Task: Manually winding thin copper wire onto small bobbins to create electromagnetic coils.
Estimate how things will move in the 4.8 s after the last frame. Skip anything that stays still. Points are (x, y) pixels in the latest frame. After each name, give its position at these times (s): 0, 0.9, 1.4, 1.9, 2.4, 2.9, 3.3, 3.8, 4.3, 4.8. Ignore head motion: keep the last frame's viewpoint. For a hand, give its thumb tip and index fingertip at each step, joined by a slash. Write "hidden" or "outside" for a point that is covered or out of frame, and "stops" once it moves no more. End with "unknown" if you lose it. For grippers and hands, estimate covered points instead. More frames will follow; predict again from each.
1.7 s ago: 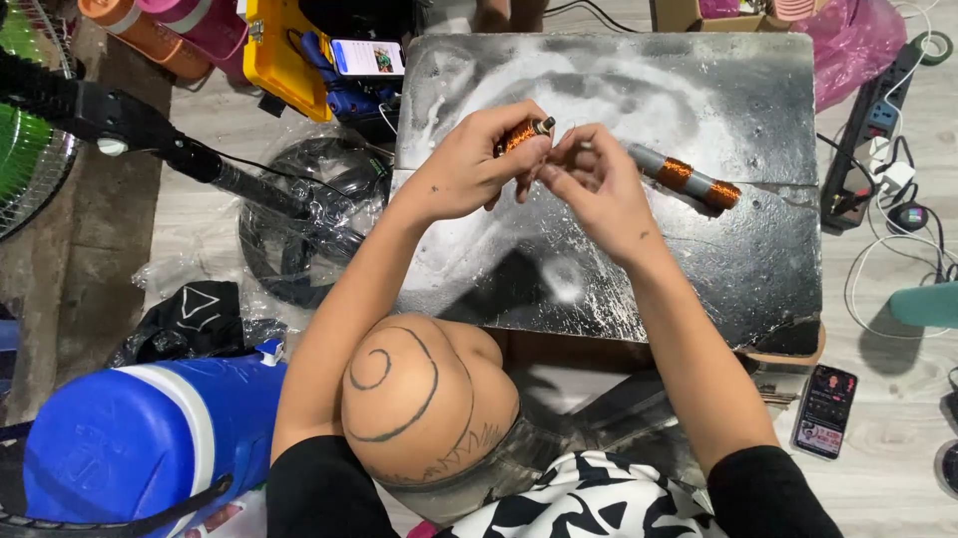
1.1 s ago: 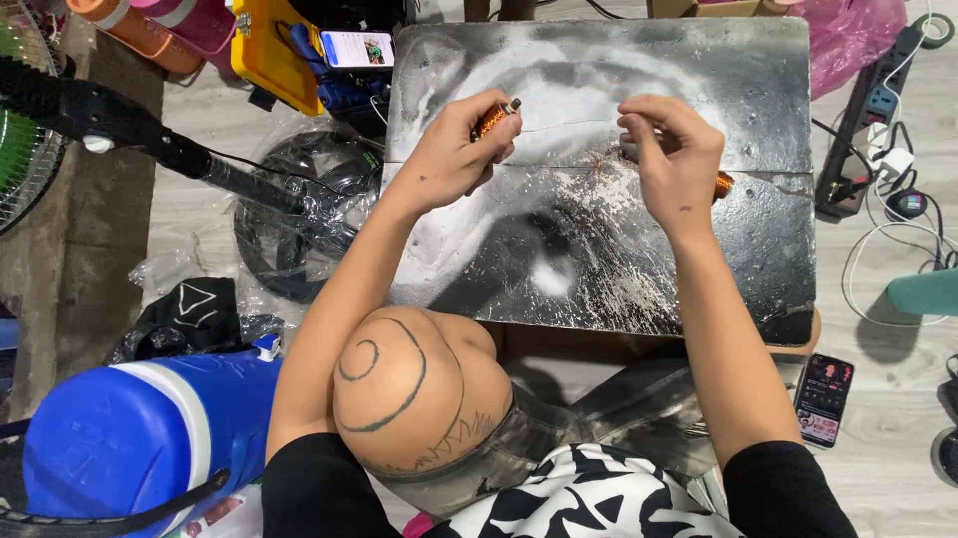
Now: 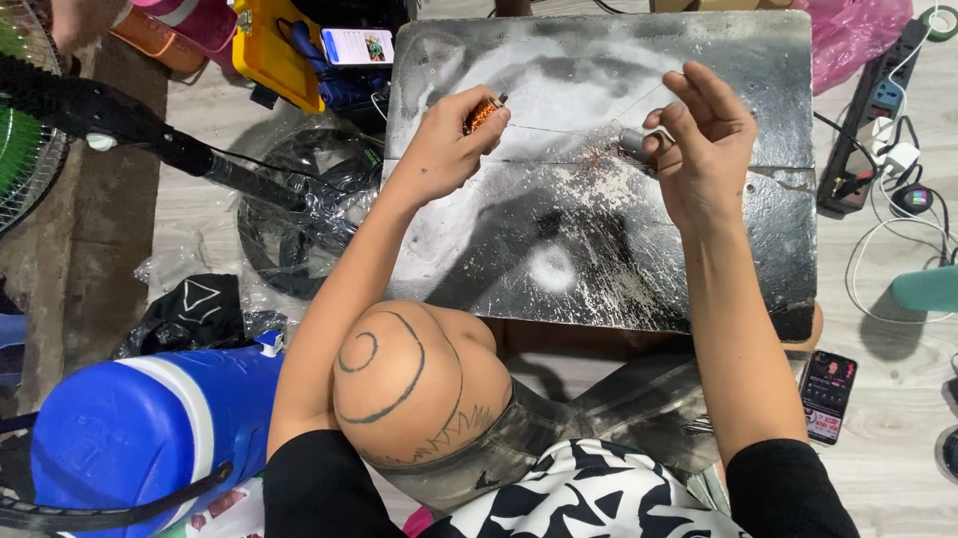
small copper-wound bobbin with metal shaft: (479, 115) (499, 128) (502, 124) (505, 119) (505, 128) (510, 140) (513, 150) (513, 141) (504, 135) (489, 125)
left hand: (506, 114)/(495, 137) (524, 132)/(514, 155) (522, 121)/(525, 146) (528, 117)/(525, 116) (533, 132)/(519, 140) (535, 152)/(529, 155) (538, 166)/(536, 167) (540, 154)/(531, 158) (533, 150)/(525, 153) (516, 132)/(510, 137)
right hand: (673, 109)/(691, 67) (561, 167)/(567, 131) (578, 135)/(576, 137) (531, 151)/(518, 131) (562, 159)/(563, 154) (583, 153)/(580, 148) (585, 150)/(586, 151) (533, 192)/(535, 182) (611, 120)/(596, 113) (632, 119)/(630, 107)

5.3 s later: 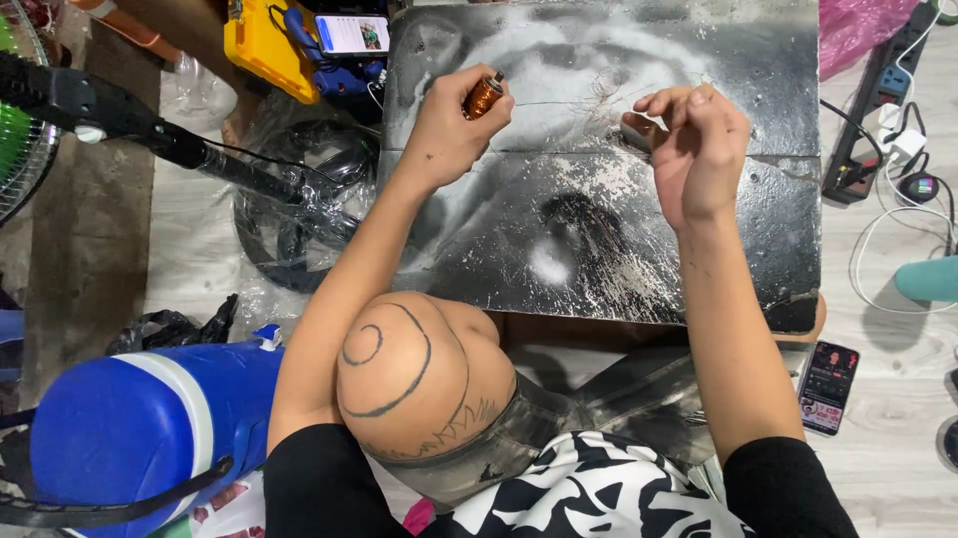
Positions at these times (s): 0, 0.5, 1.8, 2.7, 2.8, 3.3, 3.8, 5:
small copper-wound bobbin with metal shaft: (481, 99) (482, 97) (478, 95) (479, 96) (479, 96) (485, 102) (483, 101) (513, 125)
left hand: (508, 102)/(503, 109) (510, 101)/(506, 110) (506, 98)/(502, 105) (506, 99)/(500, 108) (506, 98)/(500, 108) (512, 108)/(508, 116) (510, 105)/(503, 114) (535, 136)/(540, 130)
right hand: (692, 100)/(687, 123) (687, 99)/(681, 122) (728, 93)/(666, 144) (659, 128)/(643, 121) (665, 130)/(644, 120) (623, 134)/(623, 119) (621, 133)/(636, 128) (593, 129)/(608, 113)

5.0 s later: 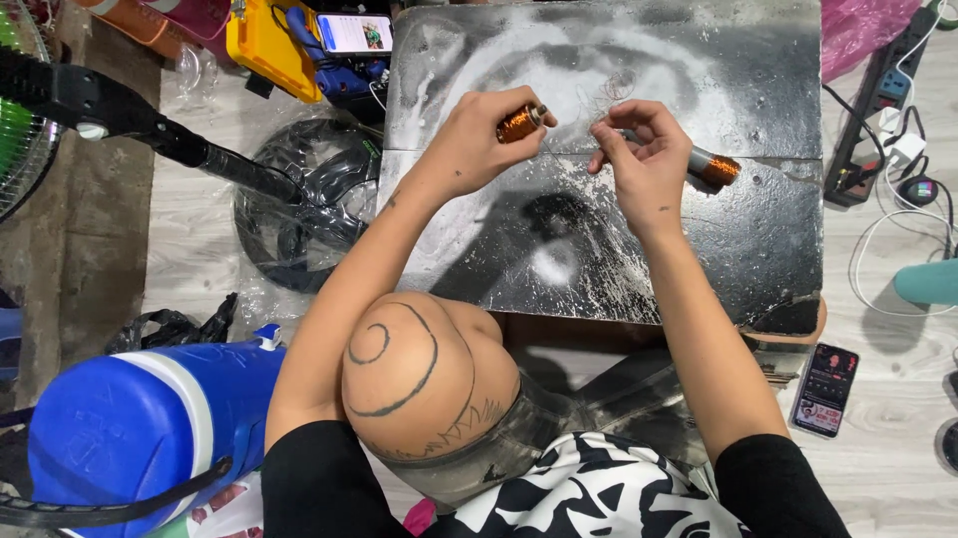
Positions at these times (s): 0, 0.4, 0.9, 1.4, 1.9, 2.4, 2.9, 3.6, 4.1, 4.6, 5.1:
small copper-wound bobbin with metal shaft: (518, 124) (527, 132) (533, 136) (537, 139) (517, 116) (523, 121) (522, 119) (528, 131) (509, 109) stops
left hand: (541, 135)/(545, 130) (554, 146)/(577, 127) (557, 150)/(561, 148) (563, 157)/(560, 156) (552, 123)/(547, 132) (552, 132)/(544, 141) (552, 131)/(546, 134) (555, 151)/(559, 146) (542, 121)/(532, 127) (539, 123)/(530, 126) (536, 116)/(530, 121)
right hand: (598, 129)/(613, 114) (593, 124)/(618, 115) (586, 125)/(600, 120) (578, 138)/(597, 128) (596, 159)/(575, 140) (605, 157)/(583, 150) (613, 165)/(602, 172) (605, 115)/(605, 107) (682, 84)/(689, 83) (678, 93)/(674, 98) (669, 119)/(650, 117)

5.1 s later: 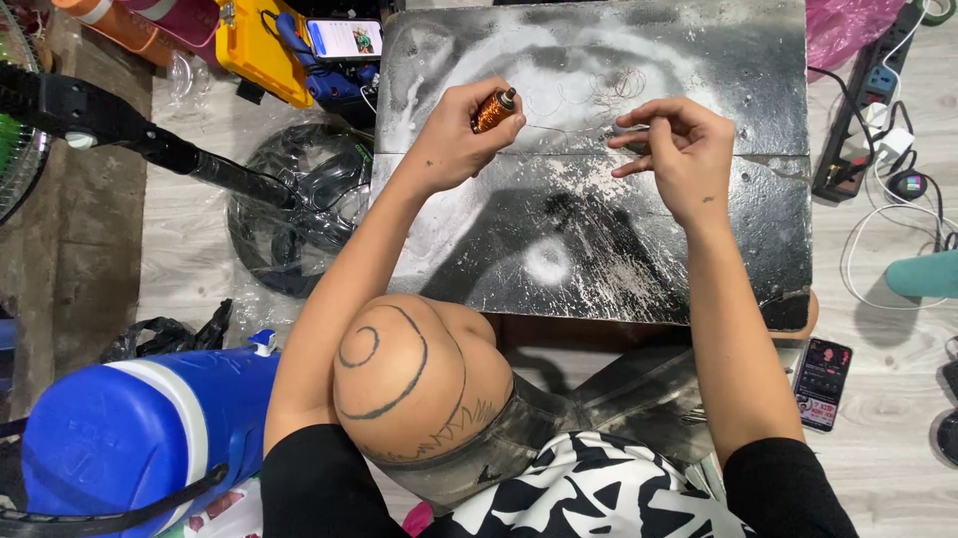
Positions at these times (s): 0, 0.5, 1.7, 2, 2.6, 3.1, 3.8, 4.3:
small copper-wound bobbin with metal shaft: (491, 112) (486, 106) (475, 97) (490, 103) (507, 115) (504, 106) (495, 99) (463, 86)
left hand: (521, 120)/(515, 125) (517, 113)/(511, 115) (506, 98)/(500, 104) (520, 108)/(514, 113) (536, 121)/(536, 125) (539, 108)/(534, 111) (528, 99)/(526, 99) (495, 82)/(490, 87)
right hand: (652, 120)/(633, 118) (647, 132)/(644, 118) (658, 142)/(643, 118) (624, 132)/(621, 122) (576, 146)/(578, 139) (590, 153)/(593, 135) (608, 187)/(602, 177) (639, 165)/(637, 146)

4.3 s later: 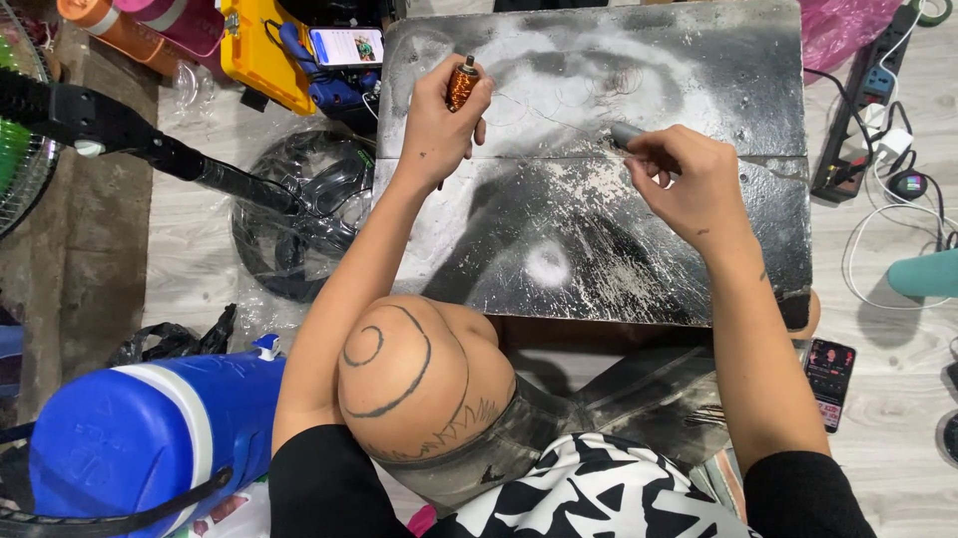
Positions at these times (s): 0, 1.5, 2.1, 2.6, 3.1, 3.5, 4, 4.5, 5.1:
small copper-wound bobbin with metal shaft: (460, 88) (460, 88) (470, 94) (478, 97) (481, 99) stops
left hand: (491, 84)/(486, 89) (494, 84)/(489, 91) (503, 89)/(500, 96) (509, 95)/(505, 99) (512, 98)/(508, 101) (514, 102)/(510, 104) stops
right hand: (634, 165)/(632, 145) (625, 162)/(642, 196) (687, 102)/(721, 52) (770, 91)/(751, 132) (762, 124)/(728, 133) (730, 95)/(733, 63) (723, 107)/(708, 147) (744, 92)/(714, 121) (729, 113)/(709, 108)

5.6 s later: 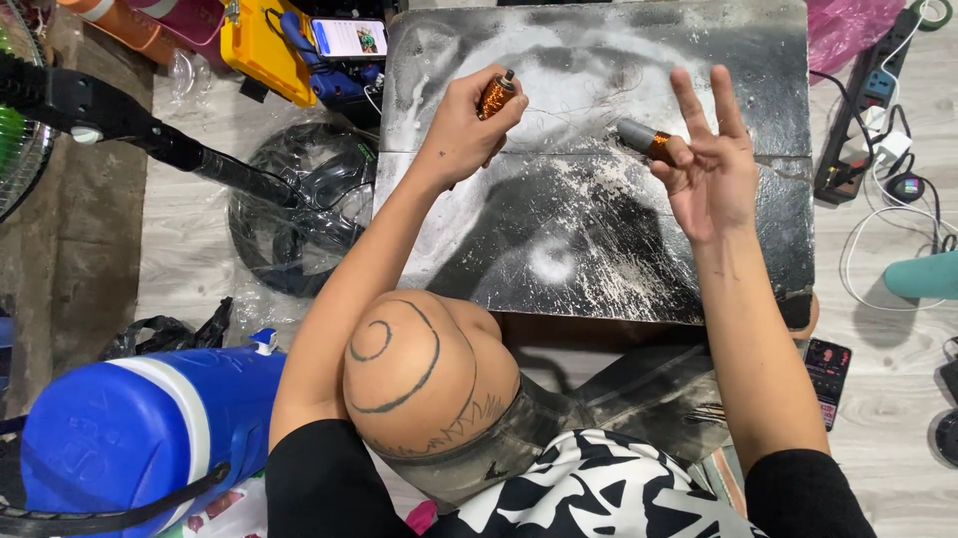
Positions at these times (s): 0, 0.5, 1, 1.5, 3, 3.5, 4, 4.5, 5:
small copper-wound bobbin with metal shaft: (495, 99) (503, 102) (504, 104) (508, 105) (535, 142) (536, 131) (543, 132) (530, 115) (537, 103)
left hand: (525, 101)/(519, 106) (531, 105)/(525, 112) (531, 107)/(525, 116) (537, 112)/(525, 119) (548, 154)/(544, 154) (557, 158)/(540, 114) (560, 144)/(555, 122) (551, 129)/(554, 102) (547, 103)/(569, 83)
right hand: (693, 133)/(722, 65) (737, 116)/(721, 168) (755, 115)/(739, 141) (719, 136)/(728, 95) (573, 152)/(573, 150) (582, 164)/(581, 162) (586, 167)/(585, 164) (594, 160)/(596, 155) (604, 144)/(607, 138)

